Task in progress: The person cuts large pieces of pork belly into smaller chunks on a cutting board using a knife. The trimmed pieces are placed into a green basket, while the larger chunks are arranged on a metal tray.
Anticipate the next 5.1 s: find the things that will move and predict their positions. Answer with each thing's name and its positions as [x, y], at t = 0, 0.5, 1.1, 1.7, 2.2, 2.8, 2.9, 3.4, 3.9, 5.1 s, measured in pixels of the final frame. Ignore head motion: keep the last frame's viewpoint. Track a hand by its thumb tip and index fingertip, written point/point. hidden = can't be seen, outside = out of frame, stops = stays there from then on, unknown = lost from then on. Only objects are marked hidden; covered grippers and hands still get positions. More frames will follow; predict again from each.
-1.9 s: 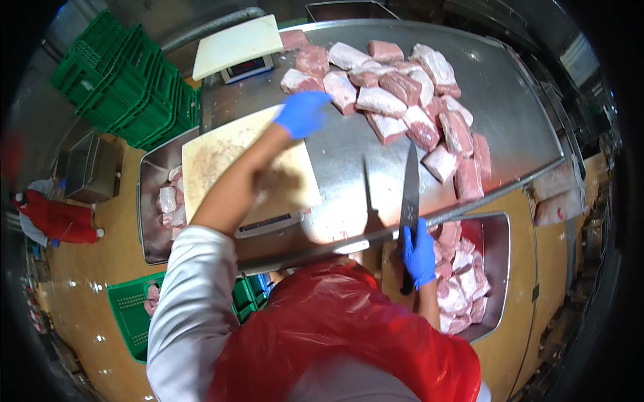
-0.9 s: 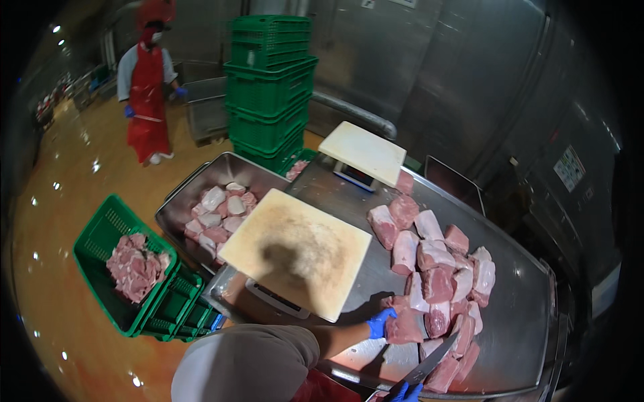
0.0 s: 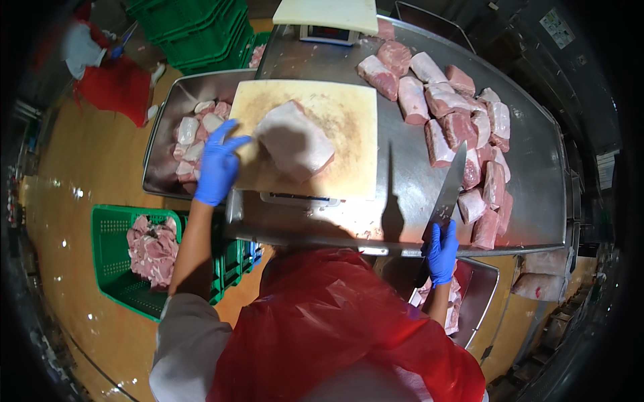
large black-handled knife: [445, 206] [481, 161] [374, 104] [264, 139] [325, 176] [343, 199] [365, 212] [339, 149] [342, 143] [298, 157]
large fat-capped pork piece: [295, 141] [298, 142] [298, 141] [295, 141] [283, 149] [283, 149] [283, 149] [283, 149] [287, 149] [304, 145]
thin pork trimming: hidden hidden hidden hidden [276, 173] [230, 175] [164, 202] hidden hidden hidden
left hand: [234, 152]/[248, 137] [264, 123]/[254, 106] [259, 177]/[255, 164] [269, 167]/[266, 168] [277, 175]/[269, 163] [230, 190]/[225, 185] [176, 210]/[171, 210] [254, 150]/[250, 131] [252, 170]/[250, 149] [275, 159]/[267, 150]
right hand: [435, 223]/[434, 225] [457, 172]/[461, 162] [360, 115]/[359, 107] [294, 173]/[293, 162] [354, 219]/[352, 209] [370, 222]/[368, 209] [391, 234]/[391, 223] [334, 151]/[333, 144] [334, 165]/[341, 161] [308, 189]/[316, 181]

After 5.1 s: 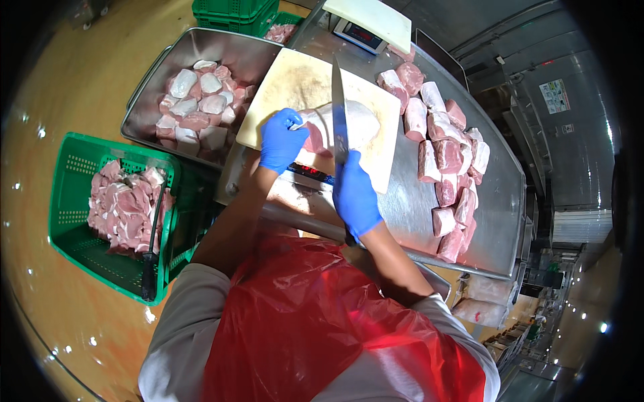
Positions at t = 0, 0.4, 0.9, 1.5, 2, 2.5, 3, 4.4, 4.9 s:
large black-handled knife: [340, 136] [317, 143] [342, 152] [374, 214] [375, 158] [434, 137] [365, 132] [330, 164] [420, 191]
pork end slice: hidden [303, 133] [315, 179] [170, 170] hidden hidden hidden hidden hidden
small pork trimming: hidden hidden hidden hidden hidden hidden hidden [316, 157] [132, 173]
left hand: [307, 131]/[302, 120] [299, 135]/[288, 127] [313, 193]/[318, 176] [154, 177]/[150, 163] [319, 106]/[320, 87] [277, 133]/[275, 129] [307, 147]/[314, 133] [309, 150]/[302, 151] [141, 173]/[134, 158]
right hand: [341, 167]/[349, 162] [326, 172]/[332, 166] [346, 194]/[353, 187] [393, 236]/[397, 229] [369, 162]/[367, 156] [423, 144]/[420, 137] [353, 157]/[358, 149] [350, 197]/[349, 185] [403, 220]/[410, 211]

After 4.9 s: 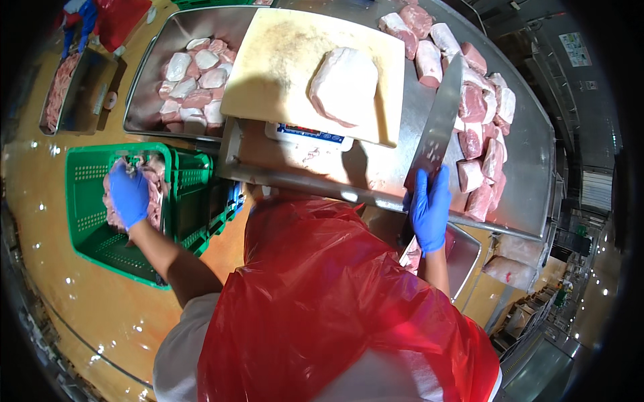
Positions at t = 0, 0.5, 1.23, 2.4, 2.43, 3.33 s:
large black-handled knife: [435, 143] [440, 114] [291, 74] [333, 111] [322, 105] [388, 154]
large fat-capped pork piece: [344, 86] [356, 82] [337, 77] stops
left hand: [139, 166]/[131, 155] [352, 106]/[352, 56] [264, 133]/[266, 120] [307, 119]/[305, 118] [307, 118]/[305, 117] [291, 101]/[288, 97]
right hand: [417, 177]/[425, 167] [423, 145]/[424, 144] [323, 108]/[323, 96] [370, 138]/[364, 126] [360, 132]/[354, 120] [417, 183]/[417, 171]

